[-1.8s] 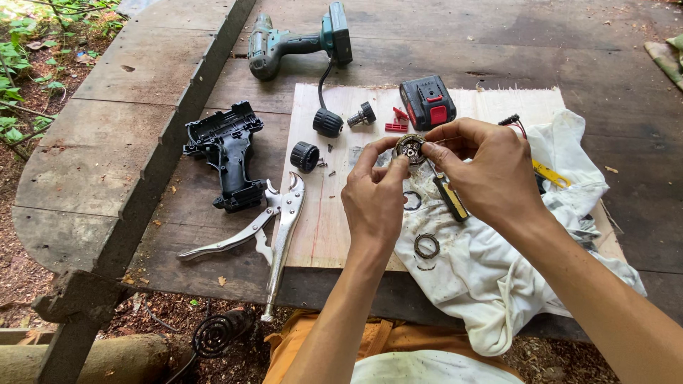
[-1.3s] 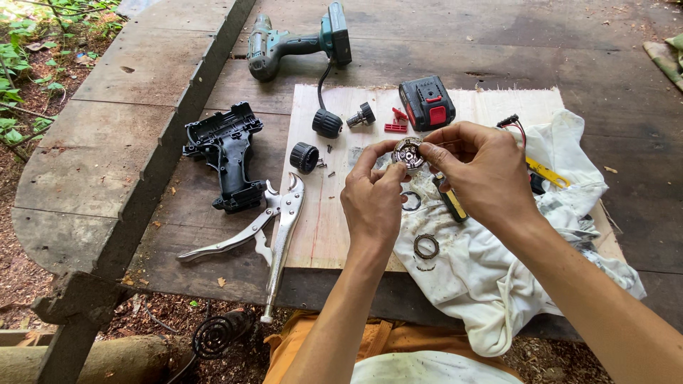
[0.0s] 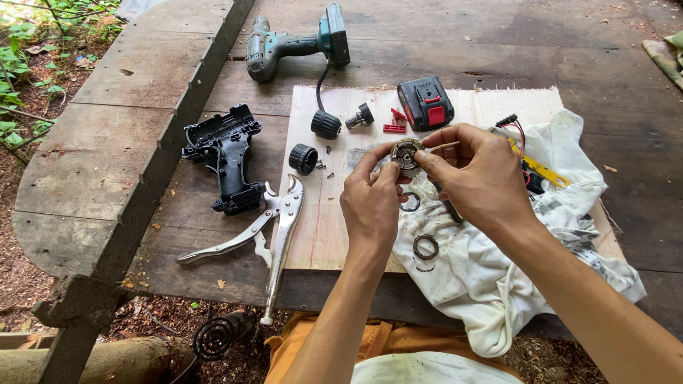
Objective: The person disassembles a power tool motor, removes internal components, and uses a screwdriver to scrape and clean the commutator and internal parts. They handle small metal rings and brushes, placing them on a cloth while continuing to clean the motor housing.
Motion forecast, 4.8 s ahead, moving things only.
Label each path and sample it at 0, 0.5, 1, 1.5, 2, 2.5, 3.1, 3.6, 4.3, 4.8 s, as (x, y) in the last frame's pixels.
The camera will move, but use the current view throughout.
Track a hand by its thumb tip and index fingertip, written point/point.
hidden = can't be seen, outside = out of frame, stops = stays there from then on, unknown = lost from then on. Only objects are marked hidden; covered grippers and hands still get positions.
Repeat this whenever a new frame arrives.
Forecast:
left hand: (391, 163)/(397, 145) (395, 156)/(395, 143) (393, 148)/(400, 145) (396, 153)/(397, 146) (398, 163)/(397, 145) (399, 159)/(396, 142) (417, 174)/(409, 137) (408, 167)/(399, 139) (412, 170)/(402, 141) (419, 171)/(406, 147)
right hand: (418, 155)/(423, 146) (417, 158)/(421, 149) (423, 153)/(422, 150) (423, 150)/(422, 155) (424, 148)/(422, 154) (420, 147)/(424, 153) (423, 142)/(422, 148) (407, 166)/(423, 139) (412, 166)/(421, 139) (418, 165)/(415, 124)

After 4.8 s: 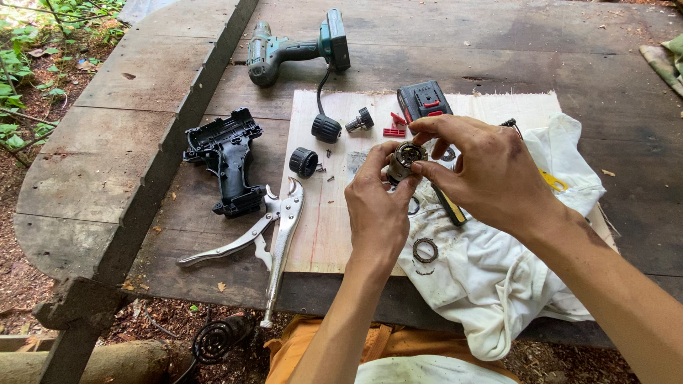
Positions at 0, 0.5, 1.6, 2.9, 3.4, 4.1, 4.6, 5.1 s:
left hand: (418, 173)/(405, 148) (418, 172)/(406, 146) (420, 170)/(406, 146) (417, 171)/(404, 148) (418, 170)/(402, 148) (419, 171)/(404, 140) (427, 160)/(406, 136) (424, 167)/(406, 137)
right hand: (418, 166)/(414, 126) (414, 167)/(413, 126) (421, 160)/(420, 130) (420, 164)/(416, 140) (409, 165)/(421, 140) (418, 164)/(410, 133) (416, 161)/(414, 117) (434, 150)/(421, 134)

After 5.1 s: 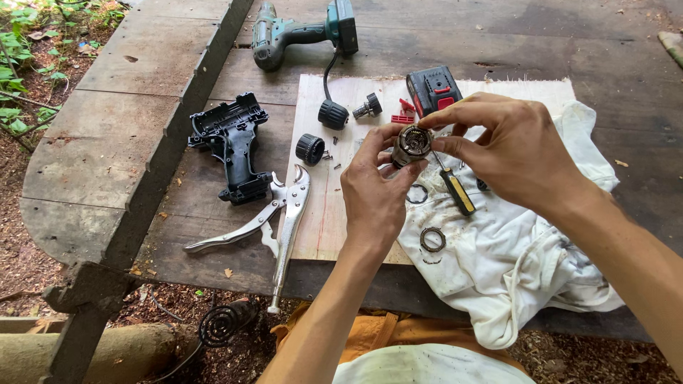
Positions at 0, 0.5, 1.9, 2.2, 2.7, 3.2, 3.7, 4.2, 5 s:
thick metal ring gear: (415, 141) (413, 142) (422, 138) (422, 134) (422, 133) (417, 136) (418, 138) (457, 89) (457, 131)
left hand: (429, 159)/(411, 129) (425, 155)/(411, 129) (434, 158)/(416, 129) (433, 154)/(414, 129) (433, 156)/(412, 129) (429, 155)/(411, 129) (431, 158)/(413, 128) (429, 164)/(409, 133) (419, 169)/(399, 138)
right hand: (439, 143)/(427, 126) (430, 133)/(432, 126) (448, 129)/(433, 109) (435, 143)/(427, 119) (436, 142)/(426, 118) (431, 151)/(434, 140) (429, 148)/(434, 136) (473, 90)/(459, 100) (468, 137)/(461, 139)

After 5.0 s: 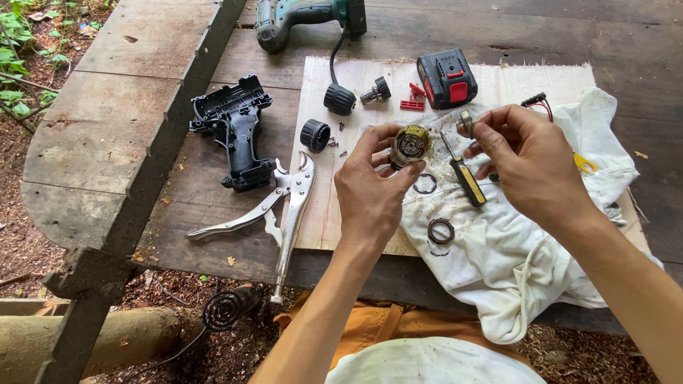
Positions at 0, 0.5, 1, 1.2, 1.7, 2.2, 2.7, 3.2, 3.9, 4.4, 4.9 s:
cylindrical metal gearbox housing: (409, 147) (398, 145) (402, 147) (403, 146) (405, 147) (413, 143) (418, 137) (426, 133) stops
thick metal ring gear: (466, 124) (445, 142) (440, 142) (446, 135) (449, 129) (433, 124) (425, 128) (432, 125) (432, 126) (438, 118) (439, 118)
left hand: (425, 163)/(405, 131) (414, 161)/(393, 128) (419, 164)/(397, 131) (418, 164)/(399, 132) (420, 164)/(401, 132) (430, 157)/(408, 129) (437, 148)/(419, 121) (444, 147)/(421, 119) (445, 148)/(425, 122) (437, 147)/(424, 114) (438, 147)/(426, 109)
right hand: (477, 130)/(470, 132) (451, 149)/(455, 146) (448, 150)/(453, 147) (452, 145)/(458, 139) (457, 140)/(462, 133) (442, 137)/(450, 129) (436, 140)/(441, 129) (444, 136)/(445, 106) (451, 128)/(445, 106) (446, 131)/(441, 101) (442, 136)/(444, 103)

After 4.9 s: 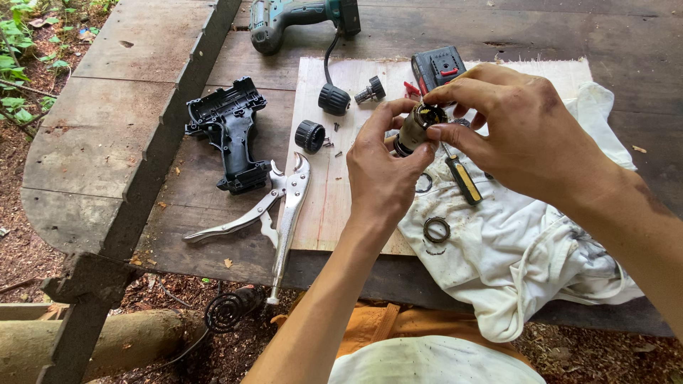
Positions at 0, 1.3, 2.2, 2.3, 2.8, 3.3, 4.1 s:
left hand: (430, 145)/(418, 107) (437, 139)/(417, 101) (442, 140)/(420, 103) (444, 140)/(421, 101) stops
right hand: (432, 134)/(434, 100) (436, 126)/(430, 98) (451, 96)/(452, 93) (451, 96)/(452, 93) (444, 91)/(444, 80) (452, 103)/(451, 84) (453, 100)/(456, 84)

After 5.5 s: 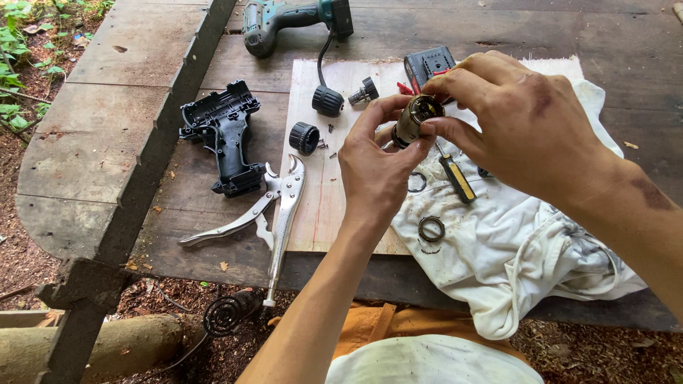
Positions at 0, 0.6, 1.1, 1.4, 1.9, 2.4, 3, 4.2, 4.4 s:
right hand: (429, 128)/(437, 90) (421, 125)/(428, 91) (426, 118)/(436, 69) (426, 116)/(439, 66) (421, 116)/(438, 70) (432, 113)/(435, 72) (430, 114)/(442, 66) (436, 126)/(427, 96) (432, 123)/(430, 96)

